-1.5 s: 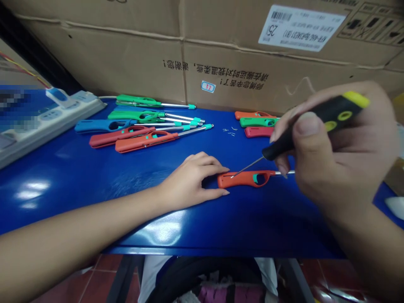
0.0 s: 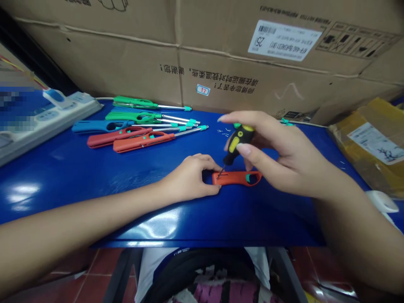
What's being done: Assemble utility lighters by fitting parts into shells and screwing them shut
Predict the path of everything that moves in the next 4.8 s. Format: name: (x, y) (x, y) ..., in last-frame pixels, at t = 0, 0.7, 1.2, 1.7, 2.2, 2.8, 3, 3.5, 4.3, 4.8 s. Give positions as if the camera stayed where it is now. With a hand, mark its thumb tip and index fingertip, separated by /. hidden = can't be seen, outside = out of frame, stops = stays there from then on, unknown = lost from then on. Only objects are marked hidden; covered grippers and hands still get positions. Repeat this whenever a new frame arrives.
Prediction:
black and yellow screwdriver: (236, 145) (240, 146) (239, 151) (246, 154) (245, 152) (237, 151) (241, 153) (239, 147) (240, 152) (238, 151)
right hand: (236, 156)/(219, 127) (239, 151)/(230, 116) (235, 161)/(228, 133) (232, 161)/(230, 143) (233, 157)/(231, 124) (239, 155)/(228, 132) (231, 158)/(231, 139) (244, 150)/(229, 126) (232, 161)/(226, 140) (246, 155)/(224, 134)

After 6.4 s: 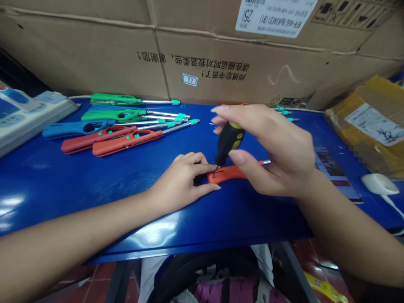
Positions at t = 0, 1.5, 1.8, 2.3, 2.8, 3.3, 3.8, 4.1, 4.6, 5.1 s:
black and yellow screwdriver: (227, 141) (228, 144) (228, 138) (230, 140) (233, 140) (231, 145) hidden (262, 125) (239, 145) (238, 143)
orange utility lighter: (234, 173) (232, 173) (234, 172) (234, 172) (234, 171) (234, 176) (235, 174) (217, 170) (218, 170) (212, 157)
left hand: (220, 188)/(220, 172) (219, 186)/(219, 172) (220, 187)/(220, 170) (220, 186)/(220, 171) (220, 186)/(221, 170) (218, 185)/(219, 172) (215, 183)/(219, 170) (198, 182)/(198, 168) (211, 178)/(209, 171) (205, 154)/(202, 166)
right hand: (230, 153)/(215, 119) (225, 160)/(209, 128) (232, 152)/(216, 115) (234, 155)/(217, 122) (232, 155)/(215, 121) (234, 153)/(219, 124) (238, 135)/(253, 107) (256, 129)/(263, 115) (244, 149)/(237, 141) (281, 153)/(276, 151)

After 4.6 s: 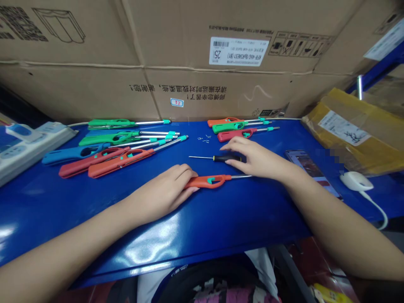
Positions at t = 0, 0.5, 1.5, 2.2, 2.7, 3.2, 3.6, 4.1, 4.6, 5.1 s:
orange utility lighter: (205, 182) (199, 170) (199, 174) (197, 172) (202, 170) (202, 172) (204, 176) (202, 166) (205, 170) (204, 167)
left hand: (198, 190)/(198, 183) (191, 168)/(190, 179) (200, 178)/(195, 187) (195, 178)/(196, 177) (191, 182)/(198, 169) (191, 182)/(199, 172) (189, 187)/(197, 173) (191, 167)/(193, 164) (195, 176)/(191, 165) (191, 176)/(195, 166)
right hand: (228, 161)/(221, 154) (260, 162)/(258, 160) (227, 175)/(223, 178) (227, 170)/(221, 170) (227, 169)/(223, 167) (227, 170)/(223, 168) (226, 173)/(224, 171) (223, 166)/(214, 157) (222, 174)/(226, 175) (222, 167)/(218, 164)

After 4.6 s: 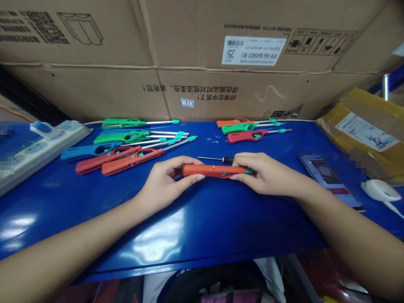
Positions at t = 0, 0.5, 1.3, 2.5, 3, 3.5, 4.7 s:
orange utility lighter: (216, 171) (215, 168) (216, 173) (217, 117) (223, 111) (231, 120) (230, 122)
crimson lighter shell half: (244, 136) (244, 136) (244, 136) (244, 136) (244, 136) (244, 136) (274, 142)
small teal plastic trigger: (257, 136) (257, 136) (257, 136) hidden hidden hidden (262, 146)
left hand: (205, 177)/(202, 166) (202, 177)/(206, 167) (203, 186)/(215, 168) (208, 128)/(207, 118) (217, 123)/(217, 112) (227, 124)/(226, 116) (247, 150)/(246, 141)
right hand: (233, 176)/(237, 178) (233, 168)/(229, 166) (225, 171)/(231, 173) (237, 153)/(234, 149) (233, 132)/(232, 124) (239, 142)/(237, 134) (268, 147)/(265, 138)

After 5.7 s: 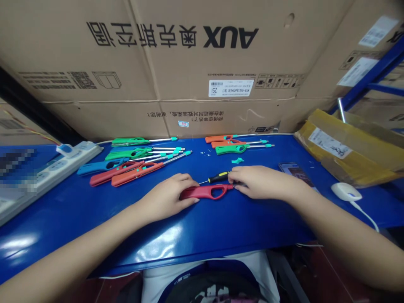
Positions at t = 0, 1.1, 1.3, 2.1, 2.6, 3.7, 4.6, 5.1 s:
crimson lighter shell half: (206, 193) (201, 182) (201, 182) (200, 187) stops
orange-red lighter shell half: hidden (202, 197) (202, 197) (202, 197) (202, 197) (202, 197) (200, 196) (208, 175)
metal nozzle tube with wires: hidden (233, 184) (230, 184) (210, 192) (218, 194) (211, 194) (223, 192) (231, 190)
left hand: (198, 199)/(202, 190) (196, 184)/(199, 187) (197, 186)/(201, 187) (196, 187)/(199, 191) (199, 204)/(200, 192) (201, 203)/(204, 202) (192, 185)/(195, 184) (191, 184)/(192, 187)
right hand: (236, 186)/(234, 188) (231, 177)/(230, 180) (227, 175)/(223, 177) (210, 190)/(212, 190) (223, 191)/(221, 192) (218, 199)/(221, 203) (221, 202)/(224, 203) (225, 179)/(227, 182)

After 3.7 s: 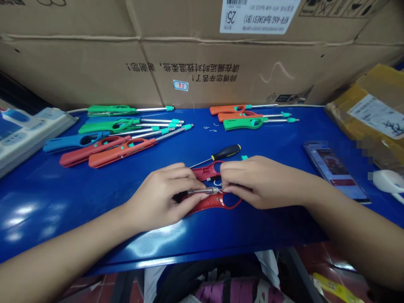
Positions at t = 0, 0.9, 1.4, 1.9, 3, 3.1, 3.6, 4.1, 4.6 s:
black and yellow screwdriver: (221, 154) (221, 154) (221, 154) (221, 154) (211, 133) (208, 134) (218, 145) (221, 151) (221, 146)
crimson lighter shell half: (207, 172) (207, 172) (207, 172) (207, 172) (207, 172) (207, 172) (207, 172) (207, 172) (220, 175)
orange-red lighter shell half: (211, 203) (205, 188) (215, 157) (210, 154) stops
metal nozzle tube with wires: (218, 182) (237, 181) (250, 180) stops
left hand: (205, 195)/(209, 192) (193, 170)/(197, 168) (191, 168)/(193, 171) (189, 167)/(191, 153) (193, 169)/(197, 149) (195, 171)/(197, 149) (196, 174)/(200, 153) (199, 192)/(211, 178) (203, 204)/(215, 183)
right hand: (228, 188)/(232, 193) (234, 196)/(239, 197) (238, 162)/(240, 166) (231, 157)/(228, 159) (235, 147)/(223, 137) (226, 151)/(217, 131) (230, 148)/(221, 142) (236, 154)/(229, 152) (239, 147)/(228, 144)

